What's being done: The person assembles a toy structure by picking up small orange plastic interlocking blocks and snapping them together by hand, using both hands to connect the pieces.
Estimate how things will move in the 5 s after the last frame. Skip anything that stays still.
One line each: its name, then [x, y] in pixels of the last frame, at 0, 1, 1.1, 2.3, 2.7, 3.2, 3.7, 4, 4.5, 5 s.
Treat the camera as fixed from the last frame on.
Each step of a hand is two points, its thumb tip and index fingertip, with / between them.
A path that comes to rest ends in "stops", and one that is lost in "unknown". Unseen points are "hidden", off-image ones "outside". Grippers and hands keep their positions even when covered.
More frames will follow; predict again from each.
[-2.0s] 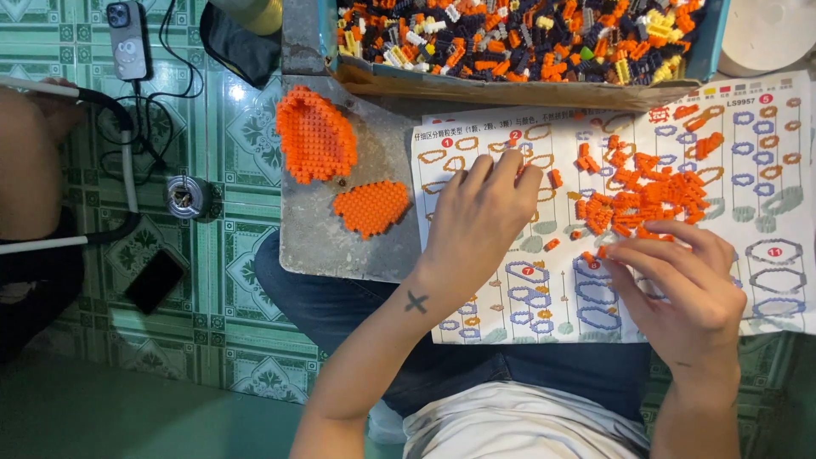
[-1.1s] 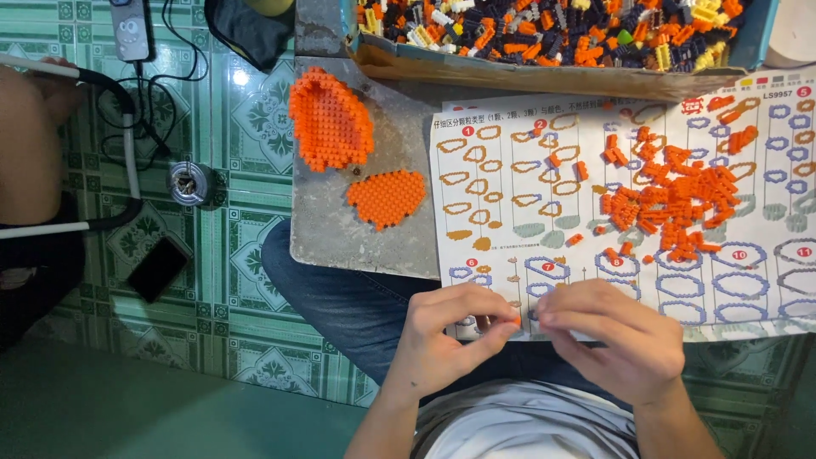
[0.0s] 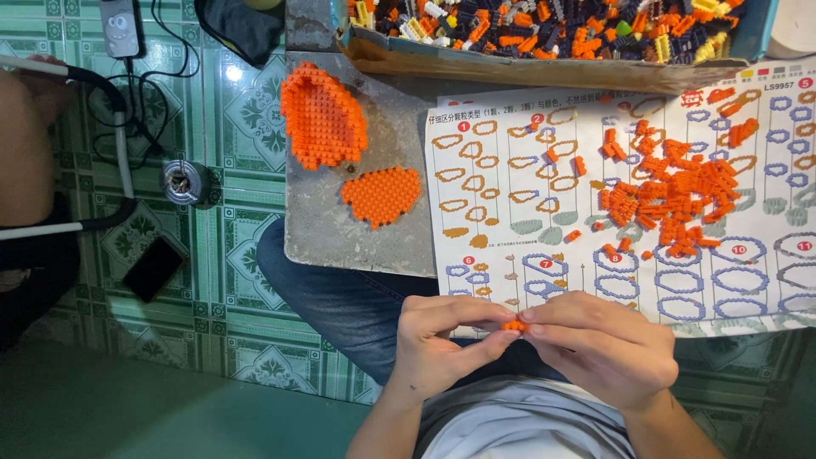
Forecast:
orange interlocking block strip: [514, 325] [504, 319] [504, 317] [502, 321] [504, 317] [477, 305] [475, 285] [482, 294] [494, 301] [499, 298]
small orange block: [580, 166] [580, 166] [580, 166] [580, 166] [580, 166] [580, 166] [552, 219] [536, 248] [511, 295] [506, 293]
left hand: [511, 344]/[507, 314] [502, 334]/[500, 309] [500, 331]/[498, 309] [501, 336]/[498, 314] [512, 338]/[502, 310] [477, 320]/[469, 295] [475, 303]/[467, 290] [486, 307]/[484, 285] [499, 324]/[492, 299] [501, 323]/[492, 303]
right hand: [525, 337]/[534, 329] [522, 336]/[524, 323] [521, 336]/[522, 323] [520, 345]/[523, 333] [521, 333]/[524, 323] [616, 197]/[611, 167] [591, 184]/[588, 168] [555, 277]/[537, 263] [520, 310]/[516, 282] [518, 307]/[512, 282]

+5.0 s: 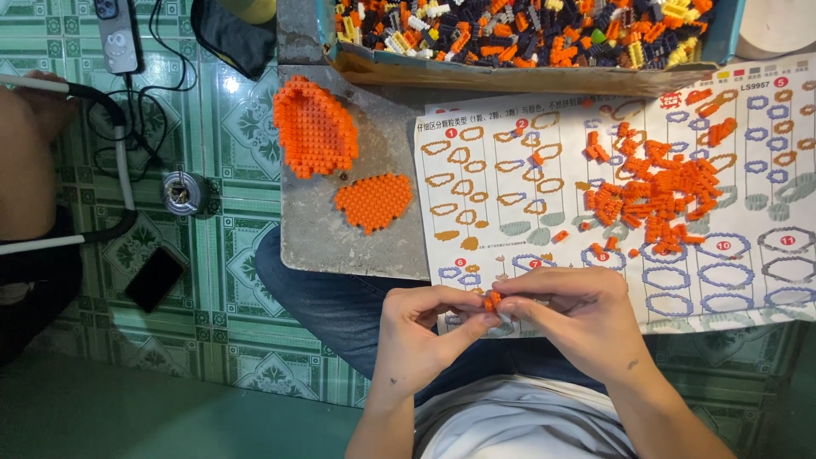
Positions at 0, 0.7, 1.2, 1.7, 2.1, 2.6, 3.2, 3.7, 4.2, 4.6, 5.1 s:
orange interlocking block strip: [490, 302] [492, 301] [493, 299] [496, 302] [480, 301] [475, 300] [473, 296] [480, 296] stops
small orange block: hidden hidden hidden hidden [591, 200] [591, 200] [591, 200] [590, 200] [539, 288] [519, 303] [511, 303]
left hand: [493, 327]/[483, 307] [495, 325]/[486, 307] [494, 324]/[489, 303] [494, 323]/[486, 296] [474, 316]/[471, 293] [472, 309]/[469, 296] [479, 314]/[467, 289] [485, 315]/[471, 290] [482, 313]/[468, 286] [488, 318]/[474, 289] [489, 317]/[475, 292]
right hand: [509, 311]/[502, 286] [510, 307]/[506, 284] [508, 310]/[507, 287] [521, 308]/[512, 287] [496, 338]/[499, 314] [495, 324]/[494, 310] [585, 264]/[587, 251] [586, 209]/[590, 188] [547, 300]/[542, 280] [528, 315]/[520, 297] [520, 314]/[512, 297]

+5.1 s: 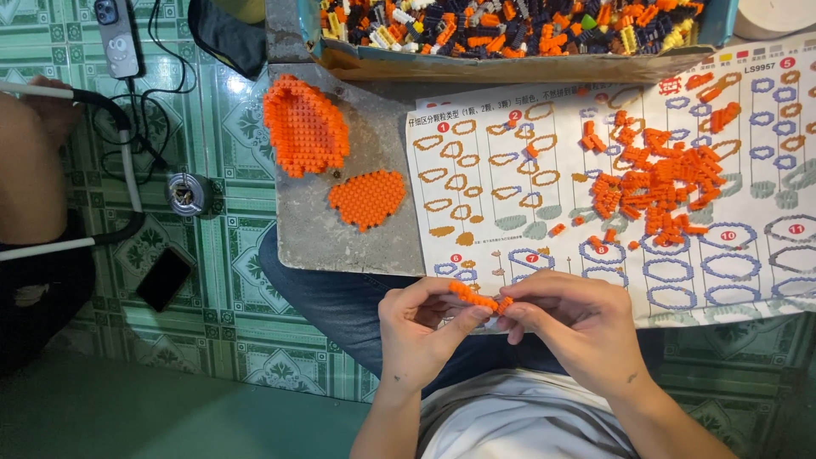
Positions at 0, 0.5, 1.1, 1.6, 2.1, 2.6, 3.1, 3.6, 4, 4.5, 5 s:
orange interlocking block strip: [477, 298] [479, 298] [485, 294] [484, 282] [479, 280] [481, 282] [483, 282] [475, 290] stops
small orange block: hidden hidden hidden hidden hidden [608, 183] [534, 273] [509, 287] stops
left hand: [485, 317]/[470, 292] [487, 315]/[472, 293] [493, 314]/[477, 291] [490, 302]/[485, 284] [484, 301]/[480, 282] [485, 302]/[479, 290] [486, 305]/[478, 286] [490, 307]/[487, 286] [488, 304]/[488, 282] [489, 305]/[489, 279] [495, 303]/[493, 286]
right hand: [516, 314]/[508, 296] [511, 315]/[508, 299] [509, 323]/[513, 296] [505, 312]/[510, 288] [620, 201]/[619, 183] [620, 192]/[627, 177] [544, 292]/[539, 262] [515, 307]/[516, 278] [520, 303]/[516, 272] [518, 299]/[511, 272] [515, 300]/[508, 272]

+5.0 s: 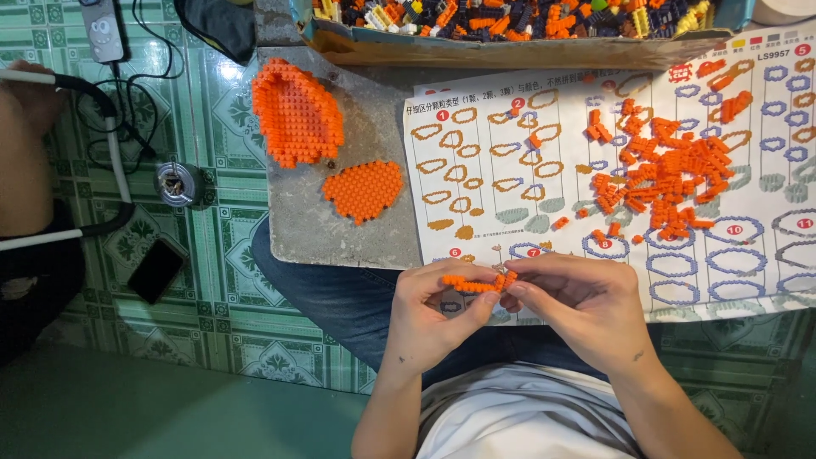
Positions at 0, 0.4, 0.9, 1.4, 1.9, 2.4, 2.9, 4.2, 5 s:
right hand: [518, 297]/[511, 268] [518, 294]/[508, 266] [516, 294]/[506, 266] [514, 294]/[506, 270] [522, 291]/[510, 272] [516, 302]/[511, 277] [512, 304]/[514, 284] [614, 232]/[617, 209] [605, 222]/[609, 205]

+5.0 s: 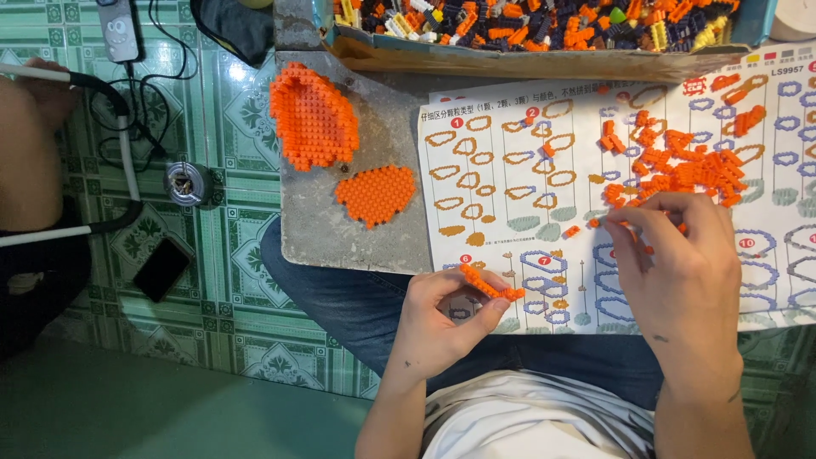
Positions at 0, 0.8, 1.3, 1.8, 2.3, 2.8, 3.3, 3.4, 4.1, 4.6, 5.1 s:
small orange block: hidden [553, 293] [532, 296] stops
right hand: [614, 230]/[619, 214] [563, 308]/[559, 287] [537, 309]/[533, 286] [533, 308]/[531, 283] [532, 308]/[529, 283] [532, 308]/[530, 283] [532, 303]/[530, 280] [532, 302]/[531, 279] [525, 310]/[525, 293] [526, 306]/[525, 284] [534, 308]/[530, 286]

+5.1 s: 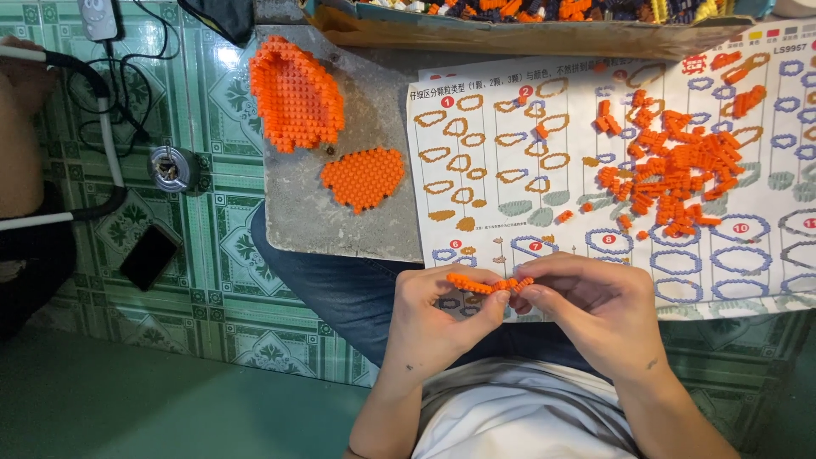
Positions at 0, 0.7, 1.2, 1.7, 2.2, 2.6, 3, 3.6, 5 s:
orange interlocking block strip: [488, 287] [540, 304] [531, 303] [495, 294] [479, 284] [469, 281] [471, 281] [467, 291] [471, 302]
small orange block: [525, 282] [575, 297] [568, 296] hidden hidden hidden hidden hidden hidden
small orange block: [585, 208] [585, 208] [585, 208] [585, 208] [585, 208] [585, 208] [585, 208] [598, 211] [512, 306]
left hand: [500, 301]/[497, 285] [556, 324]/[550, 303] [543, 322]/[539, 302] [506, 315]/[503, 298] [469, 304]/[443, 238] [457, 291]/[437, 249] [480, 316]/[463, 263] [490, 307]/[481, 287] [490, 323]/[489, 300]
right hand: [530, 299]/[526, 277] [575, 313]/[577, 291] [568, 312]/[573, 290] [535, 306]/[538, 288] [512, 290]/[508, 272] [511, 286]/[505, 269] [513, 301]/[512, 282] [604, 231]/[606, 205] [529, 320]/[533, 314]

